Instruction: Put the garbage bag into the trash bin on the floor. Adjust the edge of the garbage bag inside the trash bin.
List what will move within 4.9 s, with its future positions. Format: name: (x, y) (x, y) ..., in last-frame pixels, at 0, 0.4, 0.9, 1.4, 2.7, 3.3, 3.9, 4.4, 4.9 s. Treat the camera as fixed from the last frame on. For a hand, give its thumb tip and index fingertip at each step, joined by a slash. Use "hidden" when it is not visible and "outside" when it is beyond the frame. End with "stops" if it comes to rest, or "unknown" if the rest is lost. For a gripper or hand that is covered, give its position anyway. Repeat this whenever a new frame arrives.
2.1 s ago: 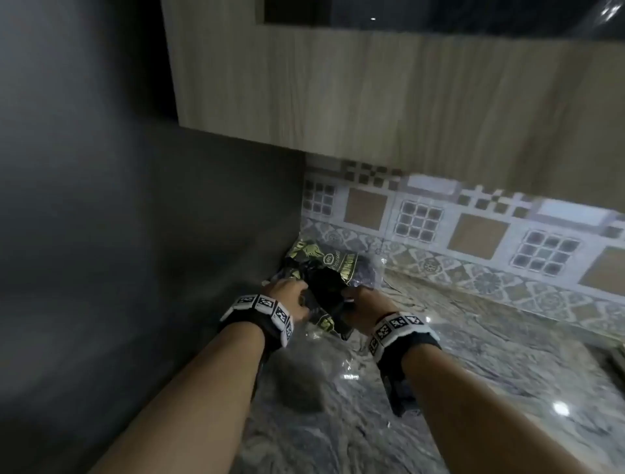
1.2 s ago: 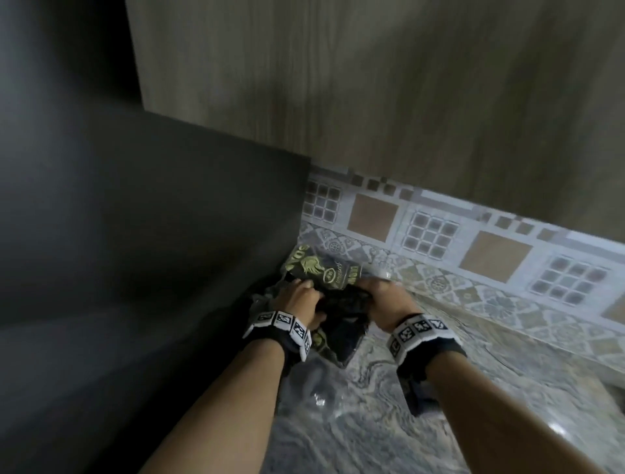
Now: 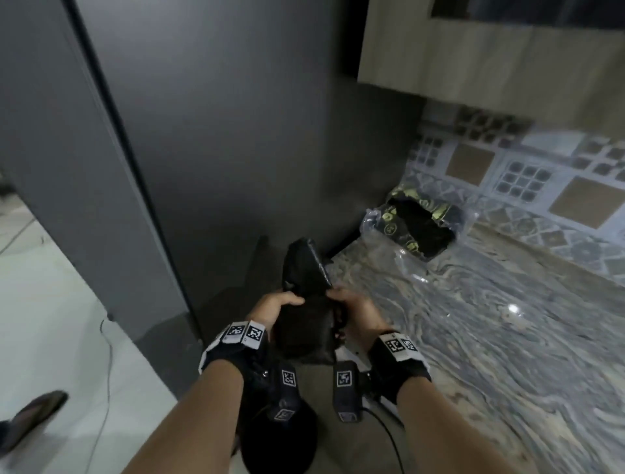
black garbage bag: (308, 305) (290, 372) (281, 397) (275, 402) (277, 424) (274, 470) (283, 458) (277, 470) (274, 452)
left hand: (307, 303)/(313, 306) (277, 362)/(275, 366) (290, 383)/(285, 382) (260, 394)/(265, 383) (245, 423)/(251, 409) (241, 467)/(240, 460) (266, 457)/(268, 430) (249, 453)/(250, 453) (246, 429)/(247, 429)
right hand: (322, 297)/(317, 301) (297, 374)/(294, 385) (284, 389)/(281, 391) (287, 393)/(297, 398) (310, 422)/(310, 412) outside/(305, 472) (308, 437)/(312, 442) (315, 443)/(315, 445) (306, 416)/(311, 433)

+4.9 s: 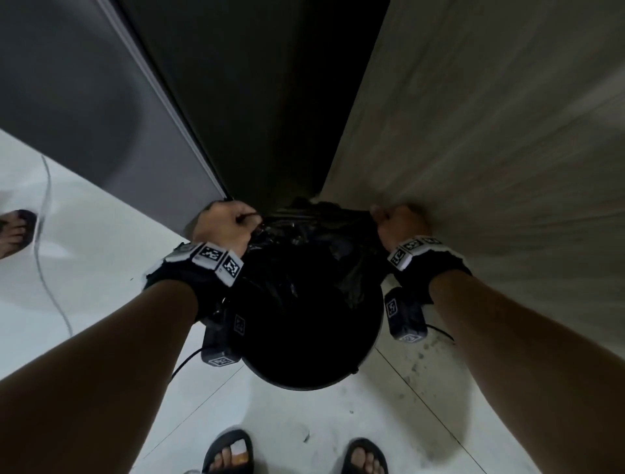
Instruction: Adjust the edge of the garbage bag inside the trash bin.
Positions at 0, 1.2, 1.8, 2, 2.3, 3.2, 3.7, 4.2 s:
black garbage bag: (312, 256) (304, 278) (307, 311) (306, 319) (302, 330) stops
left hand: (257, 213)/(260, 215) (225, 311)/(230, 307) (248, 379)/(251, 377) (251, 392)/(257, 385) (232, 421)/(244, 415) (245, 309)/(227, 285) (266, 296)/(278, 245) (286, 366)/(291, 345)
right hand: (376, 206)/(383, 234) (382, 317)/(382, 326) (376, 381)/(371, 361) (364, 404)/(364, 397) (358, 407)/(359, 411) (342, 306)/(366, 280) (334, 284)/(325, 247) (331, 368)/(321, 342)

